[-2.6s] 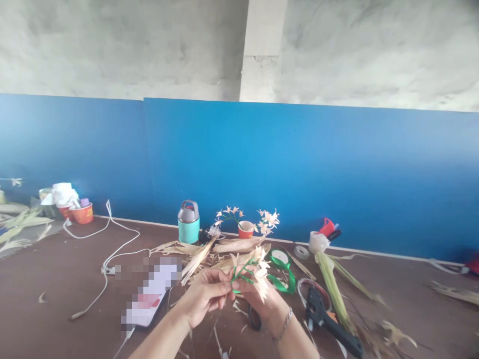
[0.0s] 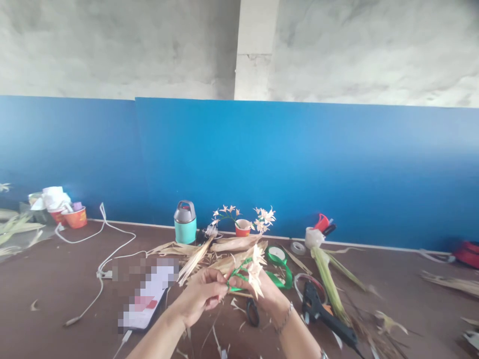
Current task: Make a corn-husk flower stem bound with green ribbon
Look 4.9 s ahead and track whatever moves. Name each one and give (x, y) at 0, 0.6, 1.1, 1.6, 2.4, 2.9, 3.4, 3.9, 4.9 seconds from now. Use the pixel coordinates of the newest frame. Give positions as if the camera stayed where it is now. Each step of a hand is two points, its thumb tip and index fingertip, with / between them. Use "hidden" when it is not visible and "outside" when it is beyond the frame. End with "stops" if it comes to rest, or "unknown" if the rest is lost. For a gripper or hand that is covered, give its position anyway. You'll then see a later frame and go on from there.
corn-husk flower stem with green ribbon: (242, 270) (239, 270) (230, 264) (227, 257) (231, 259) (229, 260) (225, 261) (226, 265) (229, 255)
left hand: (228, 289)/(220, 287) (227, 284)/(222, 291) (225, 282)/(226, 289) (223, 275)/(217, 282) (225, 283)/(215, 284) (223, 286)/(217, 288) (221, 287)/(217, 290) (229, 282)/(225, 294) (223, 271)/(218, 279)
right hand: (231, 280)/(227, 283) (226, 284)/(227, 275) (228, 275)/(235, 283) (224, 272)/(226, 275) (226, 275)/(228, 281) (226, 276)/(230, 283) (221, 277)/(230, 285) (225, 282)/(233, 285) (227, 266)/(228, 276)

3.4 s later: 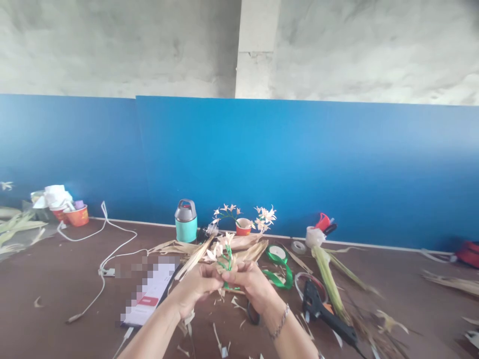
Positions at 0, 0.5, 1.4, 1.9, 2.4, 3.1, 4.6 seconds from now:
left hand: (222, 285)/(217, 288) (230, 280)/(226, 293) (224, 269)/(219, 277) (224, 274)/(217, 280) (223, 276)/(216, 283) (225, 278)/(216, 280) (228, 278)/(221, 282)
right hand: (222, 275)/(230, 283) (225, 280)/(234, 283) (227, 264)/(229, 275) (226, 266)/(226, 274) (222, 266)/(228, 275) (226, 270)/(220, 273) (227, 267)/(226, 277)

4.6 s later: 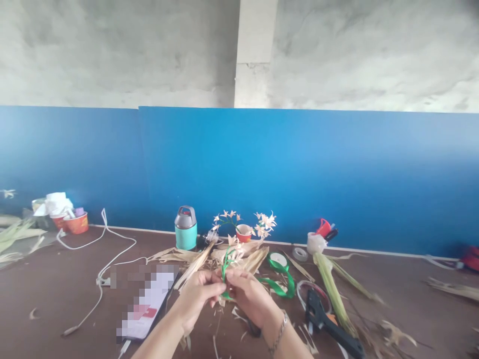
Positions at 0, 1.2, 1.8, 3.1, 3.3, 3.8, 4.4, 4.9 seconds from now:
left hand: (228, 286)/(221, 291) (224, 292)/(219, 293) (227, 284)/(226, 295) (222, 295)/(223, 296) (227, 294)/(223, 297) (224, 290)/(223, 298) (227, 286)/(224, 295) (230, 292)/(223, 295)
right hand: (227, 275)/(226, 285) (226, 283)/(229, 286) (228, 283)/(233, 288) (227, 283)/(235, 290) (227, 283)/(237, 290) (230, 281)/(237, 290) (228, 277)/(233, 286) (231, 284)/(228, 292)

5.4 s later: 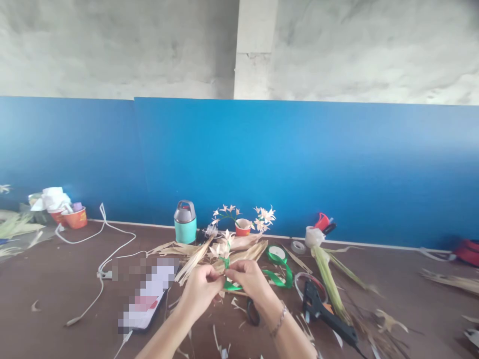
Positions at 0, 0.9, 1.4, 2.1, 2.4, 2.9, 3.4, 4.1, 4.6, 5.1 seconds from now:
corn-husk flower stem with green ribbon: (225, 255) (230, 248) (231, 249) (226, 252) (237, 245) (239, 251) (234, 256) (227, 255) (229, 269) (234, 286)
left hand: (225, 279)/(218, 286) (214, 260)/(215, 261) (222, 274)/(226, 276) (229, 277)/(229, 265) (219, 263)/(217, 255) (224, 267)/(224, 257) (227, 271)/(227, 268) (216, 262)/(216, 262) (225, 269)/(228, 273) (230, 270)/(230, 278)
right hand: (225, 272)/(228, 279) (231, 264)/(230, 267) (230, 262)/(233, 270) (228, 269)/(226, 272) (233, 257)/(233, 263) (234, 258)/(238, 265) (228, 265)/(234, 271) (215, 281)/(213, 294) (234, 260)/(233, 264) (232, 264)/(231, 272)

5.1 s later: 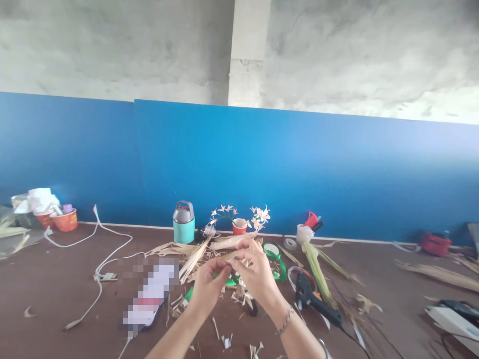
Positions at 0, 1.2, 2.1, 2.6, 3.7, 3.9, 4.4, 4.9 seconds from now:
corn-husk flower stem with green ribbon: (236, 279) (233, 277) (232, 283) (234, 288) stops
black-handled scissors: (252, 305) (252, 305) (258, 291) (257, 290) (248, 289) stops
narrow dried corn-husk strip: hidden (245, 294) (219, 336) stops
left hand: (232, 265)/(231, 273) (222, 261)/(223, 268) (222, 263)/(223, 272) (228, 268)/(225, 278) (233, 272)/(230, 279) stops
right hand: (233, 259)/(233, 267) (265, 303)/(257, 305) (264, 297)/(255, 289) (248, 290)/(244, 280) (243, 308)/(236, 277) (242, 307)/(235, 279) (243, 300)/(237, 289) (242, 301)/(234, 284)

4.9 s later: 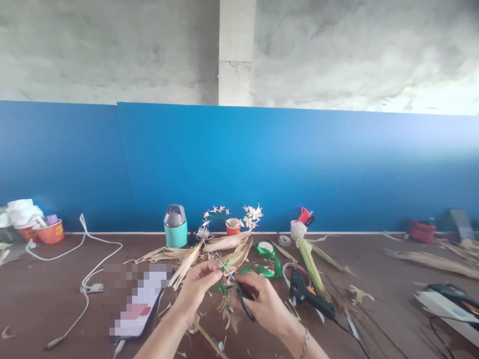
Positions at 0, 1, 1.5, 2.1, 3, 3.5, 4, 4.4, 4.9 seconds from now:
corn-husk flower stem with green ribbon: (225, 289) (225, 289) (226, 289) (231, 285) (232, 267) (236, 281) (231, 255) (228, 253) (233, 270)
black-handled scissors: (239, 289) (240, 292) (250, 281) (250, 299) stops
left hand: (223, 271)/(220, 279) (223, 271)/(219, 279) (221, 269)/(219, 277) (221, 268)/(219, 276) (225, 249)/(222, 257) (243, 259)/(246, 263) (227, 241)/(225, 249) (223, 241)/(222, 249) (227, 241)/(228, 250)
right hand: (235, 301)/(226, 285) (230, 304)/(230, 295) (247, 283)/(246, 274) (250, 292)/(249, 286) (234, 253)/(229, 252) (232, 251)/(227, 255) (242, 237)/(238, 232) (227, 251)/(224, 253) (228, 249)/(229, 261)

